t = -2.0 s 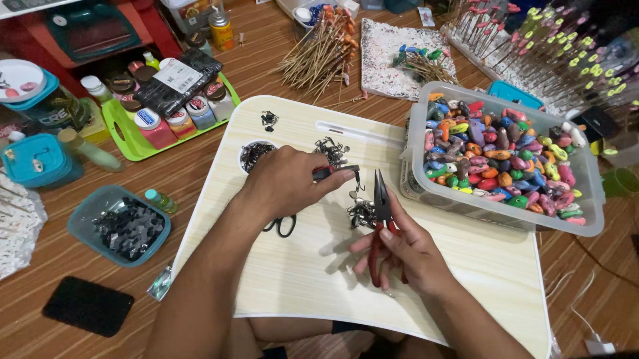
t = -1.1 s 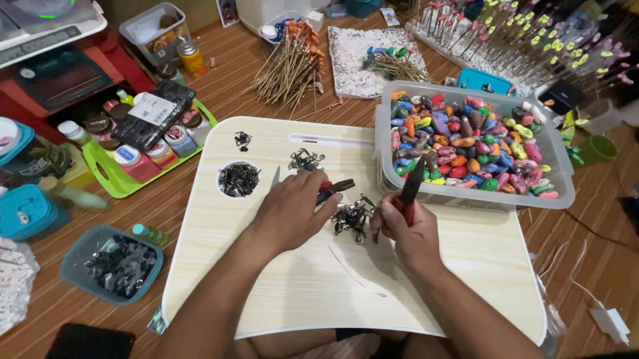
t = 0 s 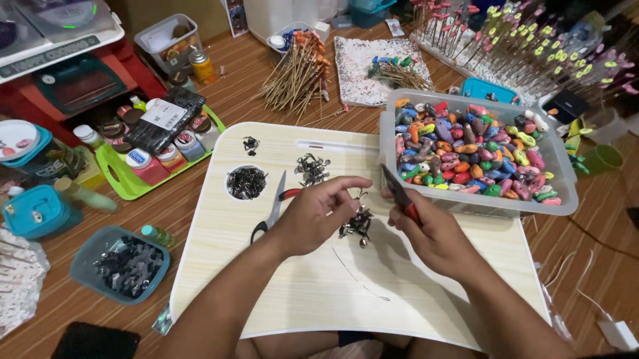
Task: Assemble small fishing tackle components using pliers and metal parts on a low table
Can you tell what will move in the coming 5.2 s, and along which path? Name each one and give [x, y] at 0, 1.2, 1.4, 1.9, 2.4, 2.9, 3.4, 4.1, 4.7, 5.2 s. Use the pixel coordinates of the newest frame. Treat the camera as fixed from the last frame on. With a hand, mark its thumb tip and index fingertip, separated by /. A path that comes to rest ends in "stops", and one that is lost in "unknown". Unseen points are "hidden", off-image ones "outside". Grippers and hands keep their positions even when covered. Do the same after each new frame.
red-handled needle-nose pliers: [403, 200] [397, 225] [398, 225] [400, 225] [395, 227] [387, 230] [404, 214] [403, 229] [396, 224] [396, 221]
small metal swivel with spinner blade: [360, 194] [364, 208] [365, 207] [362, 208] [361, 209] [357, 208] [347, 205] [357, 214] [349, 208] [347, 206]
left hand: [355, 208]/[366, 186] [362, 218]/[372, 200] [362, 219]/[372, 198] [357, 219]/[372, 202] [355, 219]/[372, 201] [349, 215]/[366, 197] [336, 217]/[342, 207] [353, 202]/[362, 194] [347, 203]/[353, 185] [345, 197]/[348, 179]
right hand: [396, 216]/[387, 198] [403, 237]/[396, 227] [399, 239]/[392, 217] [400, 238]/[390, 220] [393, 241]/[386, 224] [382, 243]/[379, 234] [391, 228]/[385, 215] [370, 224]/[369, 221] [373, 225]/[369, 216] [374, 225]/[372, 213]

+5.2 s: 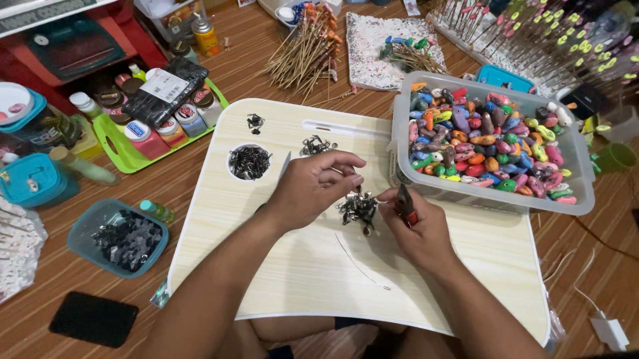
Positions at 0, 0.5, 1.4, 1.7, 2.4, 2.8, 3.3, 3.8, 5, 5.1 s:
red-handled needle-nose pliers: [406, 207] [410, 196] [382, 201] [379, 203] [400, 192] [406, 192] [404, 204] [412, 204] [436, 217] [435, 219]
short pliers with red and black grips: [308, 176] [308, 176] [308, 176] [308, 176] [308, 176] [308, 176] [308, 176] [333, 182] [361, 185] [366, 185]
small metal swivel with spinner blade: [359, 189] [378, 187] [369, 182] stops
small metal swivel with spinner blade: hidden hidden hidden hidden hidden hidden [377, 195] [382, 193] [401, 190] [399, 191]
left hand: [356, 180]/[360, 161] [345, 190]/[345, 183] [339, 204]/[333, 206] [343, 215]/[338, 214] [359, 200]/[357, 196] [364, 195]/[359, 192] [375, 196]/[378, 197] [329, 197]/[324, 169] [343, 168]/[367, 160] [358, 178]/[374, 168]
right hand: [383, 210]/[382, 198] [386, 199]/[389, 197] [380, 213]/[377, 195] [380, 219]/[372, 196] [384, 201]/[380, 189] [388, 201]/[385, 190] [377, 203]/[380, 196] [390, 198]/[391, 197] [413, 197]/[412, 202] [413, 198]/[413, 203]

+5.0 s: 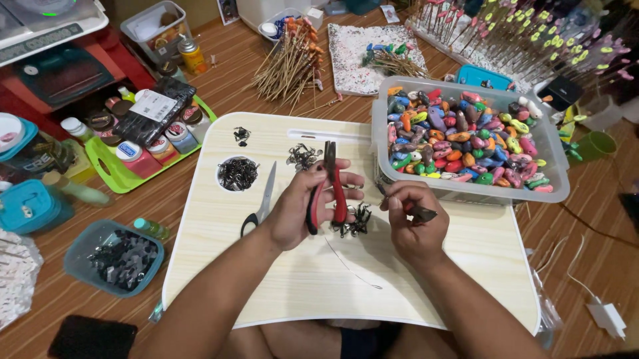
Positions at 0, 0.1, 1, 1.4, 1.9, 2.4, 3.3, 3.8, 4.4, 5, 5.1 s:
red-handled needle-nose pliers: [417, 213] [416, 215] [414, 222] [397, 207] [372, 229] [364, 234] [365, 232] [369, 229] [367, 235] [362, 229] [362, 229]
short pliers with red and black grips: [332, 184] [336, 183] [342, 200] [328, 188] [303, 183] [306, 185] [308, 188] [314, 189] [309, 182] [316, 187] [316, 187]
small metal swivel with spinner blade: [382, 189] [381, 191] [377, 197] [362, 190] [336, 186] [340, 189] [342, 191] [347, 192] [342, 183] [347, 186] [347, 187]
left hand: [323, 171]/[348, 163] [337, 180]/[355, 170] [350, 204]/[361, 188] [338, 193]/[328, 189] [317, 187]/[296, 189] [321, 192]/[300, 193] [324, 193]/[301, 195] [332, 193]/[307, 198] [327, 183]/[305, 193] [334, 189]/[307, 200] [336, 190]/[310, 201]
right hand: [394, 195]/[394, 200] [393, 196]/[395, 202] [386, 204]/[390, 208] [369, 205]/[375, 202] [375, 236]/[366, 193] [369, 239]/[352, 202] [370, 234]/[349, 200] [363, 254]/[355, 196] [368, 242]/[359, 198] [361, 238]/[361, 189] [359, 237]/[361, 189]

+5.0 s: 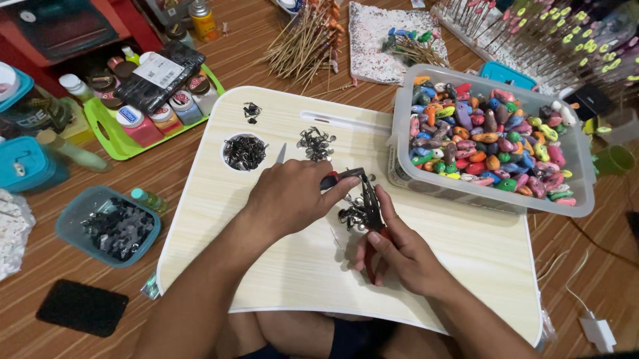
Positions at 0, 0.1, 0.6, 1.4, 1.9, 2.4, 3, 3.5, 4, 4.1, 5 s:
red-handled needle-nose pliers: [375, 225] [375, 226] [376, 223] [386, 230] [378, 231] [388, 223] [395, 203] [430, 179] [424, 182] [422, 184] [408, 213]
short pliers with red and black grips: [334, 178] [336, 179] [338, 180] [350, 182] [326, 166] [325, 170] [335, 178] [335, 180] [307, 185] stops
small metal swivel with spinner blade: [364, 179] [364, 180] [366, 181] [376, 183] [356, 171] [355, 178] [361, 181] [381, 190] [379, 200] [382, 202] [371, 195]
left hand: [352, 182]/[321, 189] [354, 182]/[323, 191] [355, 184]/[325, 190] [361, 186]/[344, 191] [344, 169]/[320, 172] [344, 173]/[318, 182] [348, 173]/[319, 196] [336, 190]/[319, 177] [368, 182]/[376, 186] [373, 199]/[376, 199] [367, 207]/[384, 188]
right hand: [374, 235]/[378, 184] [373, 234]/[377, 183] [373, 235]/[373, 186] [392, 236]/[382, 191] [374, 247]/[378, 192] [378, 232]/[372, 199] [367, 199]/[373, 188] [402, 183]/[398, 186] [399, 187]/[393, 194] [399, 191]/[394, 197] [413, 228]/[401, 208]

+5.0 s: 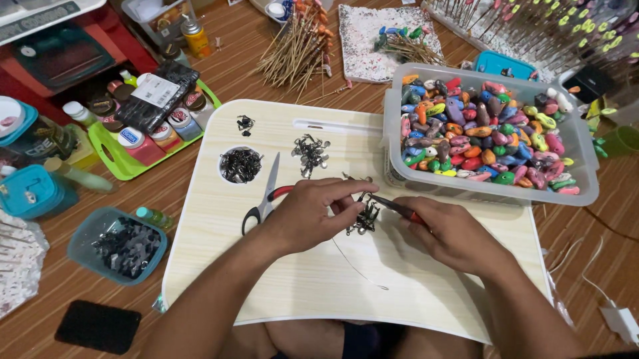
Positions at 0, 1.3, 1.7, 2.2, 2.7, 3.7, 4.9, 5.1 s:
red-handled needle-nose pliers: [404, 211] [396, 215] [401, 217] [421, 191] [403, 192] [394, 204] [384, 212] [384, 212]
left hand: [359, 209]/[374, 189] [348, 205]/[366, 194] [350, 203]/[366, 189] [350, 184]/[359, 165] [344, 187]/[348, 181] [353, 202]/[347, 199] [360, 212]/[353, 212] [365, 218]/[359, 216]
right hand: [410, 227]/[396, 207] [394, 227]/[389, 214] [401, 230]/[391, 209] [407, 203]/[397, 191] [394, 212]/[392, 202] [387, 222]/[387, 209] [393, 231]/[388, 220] [394, 230]/[391, 224]

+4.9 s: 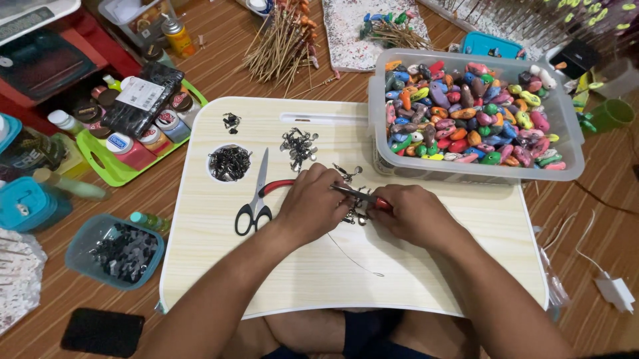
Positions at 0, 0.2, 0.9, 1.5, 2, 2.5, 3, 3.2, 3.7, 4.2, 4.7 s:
red-handled needle-nose pliers: [371, 199] [372, 200] [414, 186] [411, 193] [402, 200] [411, 196] [413, 203] [414, 208] [410, 207] [410, 203] [396, 186]
short pliers with red and black grips: [285, 183] [285, 183] [285, 183] [285, 183] [285, 183] [302, 187] [333, 193] [327, 188] [323, 187] [322, 189] [310, 180]
small metal swivel with spinner blade: hidden hidden [377, 200] [371, 198] [365, 185] [373, 186] [375, 189] [373, 187] [371, 188] [370, 188] [356, 177]
left hand: [348, 201]/[341, 202] [353, 207]/[347, 206] [364, 206]/[374, 196] [364, 199]/[366, 185] [337, 193]/[333, 171] [303, 203]/[289, 179] [318, 206]/[343, 188] [319, 200]/[340, 185] [331, 198]/[339, 187] [334, 199]/[333, 193] [329, 181]/[315, 181]
right hand: [382, 218]/[377, 207] [382, 218]/[379, 211] [389, 205]/[389, 196] [376, 205]/[380, 195] [377, 193]/[378, 194] [379, 187]/[382, 191] [382, 189]/[383, 199] [384, 190]/[384, 199] [380, 190]/[381, 198] [379, 187]/[379, 193] [372, 196]/[372, 183]

